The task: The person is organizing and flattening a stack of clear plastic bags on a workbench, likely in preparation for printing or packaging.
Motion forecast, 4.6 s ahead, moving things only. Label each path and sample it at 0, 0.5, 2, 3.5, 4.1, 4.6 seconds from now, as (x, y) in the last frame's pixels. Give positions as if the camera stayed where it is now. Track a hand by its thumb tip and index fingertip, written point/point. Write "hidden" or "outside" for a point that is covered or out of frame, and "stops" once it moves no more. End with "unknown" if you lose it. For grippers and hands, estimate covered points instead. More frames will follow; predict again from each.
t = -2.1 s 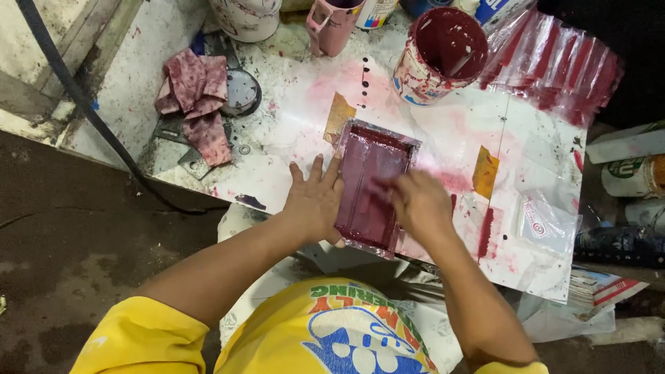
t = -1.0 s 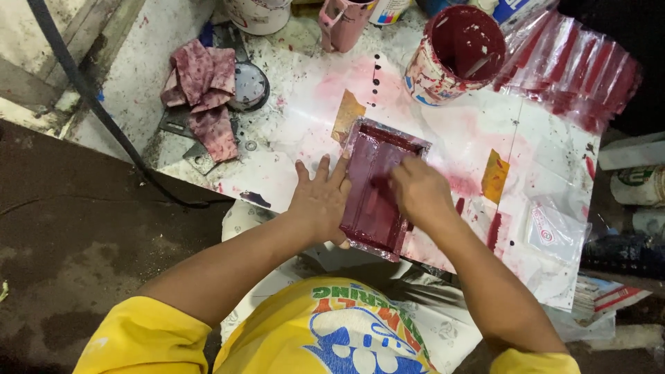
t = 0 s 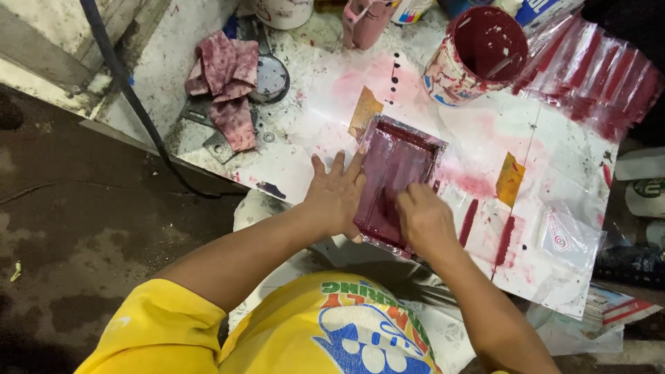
small red ink-stained squeegee: (393, 197) (385, 228) (415, 142) (375, 197) (412, 139) (375, 226)
right hand: (397, 201)/(405, 209) (388, 234)/(393, 231) (415, 148)/(422, 141) (377, 199)/(386, 205) (410, 141)/(414, 142) (379, 233)/(381, 234)

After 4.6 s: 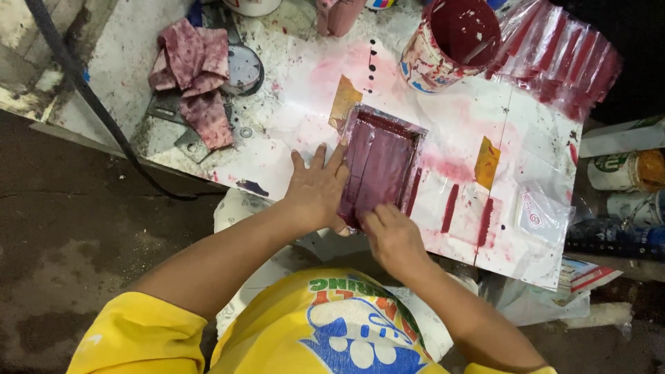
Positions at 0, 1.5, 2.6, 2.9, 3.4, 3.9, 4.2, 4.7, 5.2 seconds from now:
small red ink-stained squeegee: (361, 217) (393, 133) (363, 216) (371, 214) (398, 133) (393, 130) (394, 129) (381, 121) (359, 221)
right hand: (365, 224)/(367, 225) (388, 139)/(397, 132) (370, 221)/(374, 224) (369, 217)/(369, 213) (392, 139)/(402, 128) (386, 137)/(397, 129) (397, 136)/(403, 122) (383, 121)/(385, 121) (365, 220)/(370, 229)

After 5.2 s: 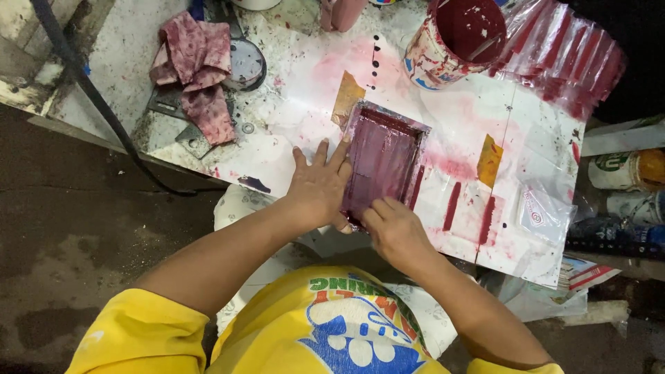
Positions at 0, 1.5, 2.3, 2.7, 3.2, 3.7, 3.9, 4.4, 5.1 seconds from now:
small red ink-stained squeegee: (362, 218) (400, 131) (398, 126) (394, 128) (372, 220) (396, 149) (397, 132) (395, 133) (390, 124)
right hand: (367, 217)/(372, 226) (397, 139)/(405, 131) (404, 126)/(406, 126) (397, 129)/(402, 132) (373, 219)/(382, 224) (404, 146)/(410, 134) (393, 138)/(401, 130) (391, 140)/(399, 131) (395, 125)/(396, 124)

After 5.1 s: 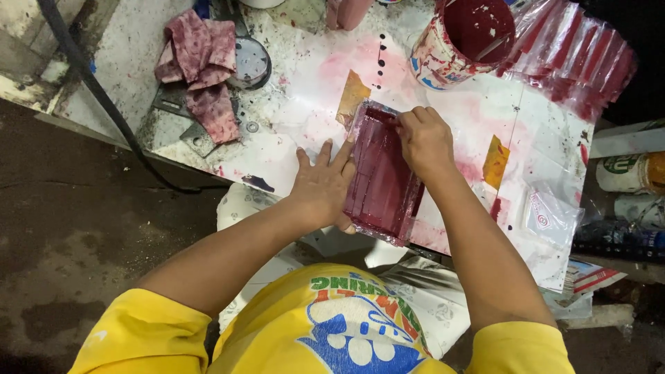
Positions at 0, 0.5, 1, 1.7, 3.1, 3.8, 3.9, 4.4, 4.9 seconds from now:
small red ink-stained squeegee: (396, 123) (370, 221) (400, 161) (404, 131) (385, 181) (385, 187) (397, 163) (401, 132) (400, 133)
right hand: (401, 124)/(402, 124) (373, 222)/(377, 226) (409, 153)/(408, 143) (403, 135)/(411, 128) (387, 177)/(391, 182) (391, 182)/(390, 171) (406, 157)/(405, 146) (395, 136)/(406, 129) (394, 137)/(403, 129)

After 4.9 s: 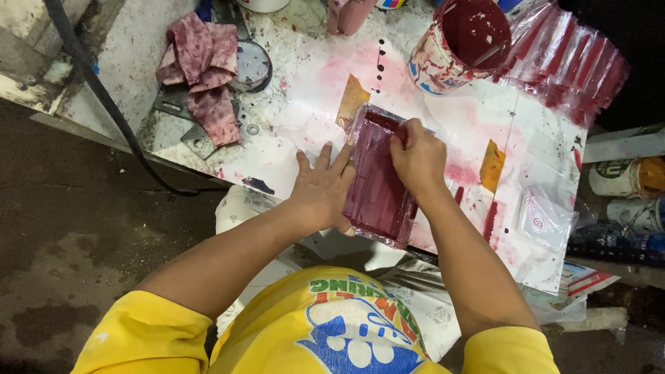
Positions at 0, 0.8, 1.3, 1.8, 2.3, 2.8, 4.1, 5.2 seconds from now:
small red ink-stained squeegee: (399, 135) (396, 138) (373, 218) (405, 137) (405, 135) (406, 132) (403, 146) (399, 129)
right hand: (393, 139)/(401, 132) (398, 139)/(402, 142) (373, 222)/(376, 220) (397, 142)/(408, 132) (400, 138)/(410, 131) (406, 134)/(410, 128) (407, 142)/(417, 128) (402, 129)/(404, 128)

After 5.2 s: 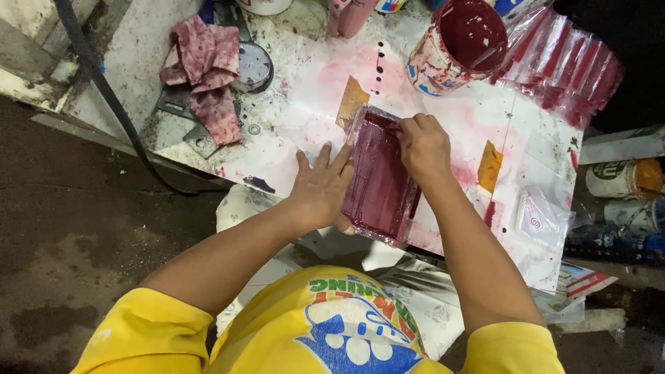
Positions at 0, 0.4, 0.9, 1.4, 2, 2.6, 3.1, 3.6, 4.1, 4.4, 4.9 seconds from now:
small red ink-stained squeegee: (397, 130) (368, 227) (395, 183) (403, 145) (391, 122) (361, 219) (407, 146) (402, 134) (402, 137) (402, 136) (393, 160)
right hand: (400, 131)/(402, 129) (371, 228)/(374, 231) (399, 181)/(398, 169) (410, 139)/(416, 131) (393, 122)/(394, 118) (364, 223)/(369, 225) (418, 141)/(421, 133) (399, 139)/(407, 133) (397, 142)/(405, 135) (406, 139)/(410, 123) (392, 155)/(397, 160)

